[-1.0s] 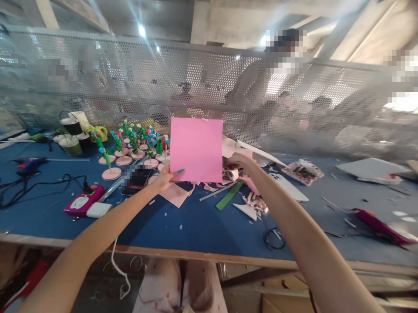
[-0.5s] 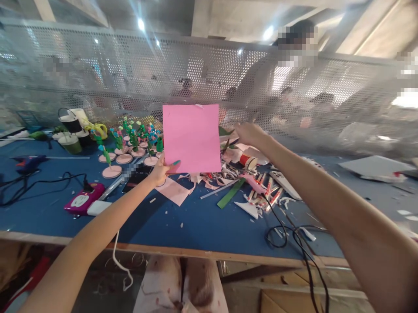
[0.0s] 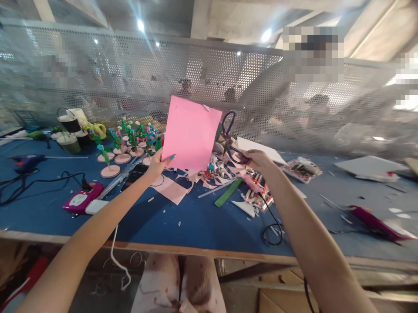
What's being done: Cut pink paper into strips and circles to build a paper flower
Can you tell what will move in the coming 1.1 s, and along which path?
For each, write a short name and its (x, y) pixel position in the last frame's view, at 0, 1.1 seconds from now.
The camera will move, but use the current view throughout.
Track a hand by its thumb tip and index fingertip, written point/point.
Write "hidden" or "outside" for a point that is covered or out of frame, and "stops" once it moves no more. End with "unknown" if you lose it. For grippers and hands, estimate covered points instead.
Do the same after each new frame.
pink paper sheet: (191, 135) (199, 173)
blue-handled scissors: (228, 143) (238, 150)
dark green paper piece: (219, 132) (218, 154)
left hand: (175, 156)/(172, 144) (196, 160)/(195, 156)
right hand: (236, 151)/(243, 151) (238, 160)/(239, 158)

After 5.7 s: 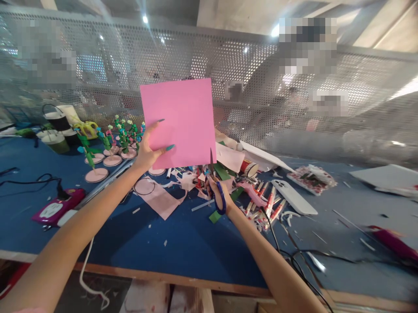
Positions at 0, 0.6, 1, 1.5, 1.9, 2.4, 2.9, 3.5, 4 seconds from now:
pink paper sheet: (180, 123) (180, 124) (180, 124) (180, 123) (180, 124) (181, 123) (181, 123) (184, 126) (187, 134)
left hand: (172, 150)/(159, 123) (172, 151)/(159, 123) (172, 151)/(159, 124) (174, 151)/(160, 124) (173, 152)/(161, 124) (173, 152)/(160, 124) (173, 152)/(160, 125) (176, 154)/(163, 126) (175, 155)/(167, 129)

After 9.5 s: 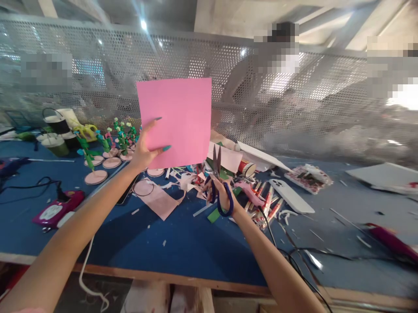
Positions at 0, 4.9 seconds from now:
pink paper sheet: (176, 122) (197, 153)
left hand: (169, 149)/(156, 121) (186, 173)/(183, 155)

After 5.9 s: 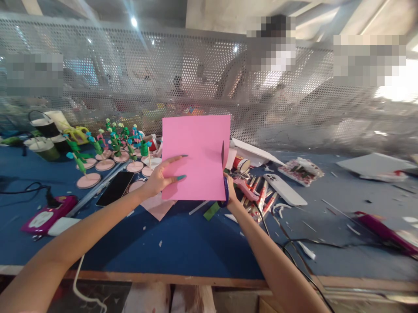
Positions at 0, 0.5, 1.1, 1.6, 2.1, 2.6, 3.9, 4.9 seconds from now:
pink paper sheet: (195, 158) (194, 158) (183, 173) (180, 174) (181, 175) (184, 180) (188, 189) (170, 172)
blue-handled scissors: (224, 172) (219, 173) (213, 174) (210, 173) (208, 165) (213, 166) (218, 163) (222, 176)
left hand: (183, 177)/(182, 158) (183, 177)/(182, 158) (171, 193)/(169, 172) (169, 195)/(166, 175) (169, 196)/(166, 175) (171, 201)/(169, 180) (175, 208)/(174, 186) (166, 190)/(161, 171)

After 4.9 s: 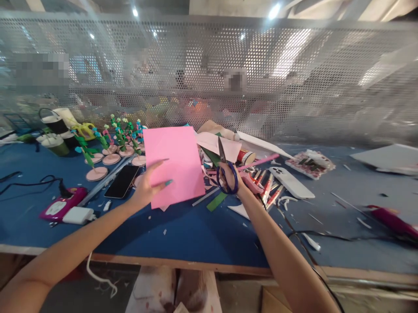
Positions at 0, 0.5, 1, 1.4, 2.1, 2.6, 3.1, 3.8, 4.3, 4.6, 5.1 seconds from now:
pink paper sheet: (174, 165) (179, 130) (173, 145) stops
blue-handled scissors: (225, 169) (228, 167) (240, 162) (217, 167) (202, 166) (202, 166) (202, 166) (202, 166) hidden hidden hidden
pink paper strip: (257, 162) (257, 162) (227, 168) (188, 141) (187, 150) (183, 157) (185, 162) (165, 174) (168, 201) (166, 206) (164, 201)
left hand: (169, 182)/(164, 164) (192, 136)/(176, 118) (213, 171)/(219, 169) (188, 153)/(188, 146) (179, 178)/(182, 168) (174, 169)/(172, 163) (177, 174)/(172, 164) (175, 169)/(175, 161) (187, 188)/(186, 185) (189, 192)/(192, 188) (186, 183)/(185, 183)
right hand: (217, 161)/(221, 174) (220, 160)/(222, 171) (234, 157)/(230, 168) (217, 167)/(220, 171) (202, 131)/(199, 146) (206, 145)/(205, 152) (218, 154)/(204, 157) (185, 203)/(183, 199) (192, 168)/(188, 160) (187, 172)/(184, 169) (192, 168)/(197, 154)

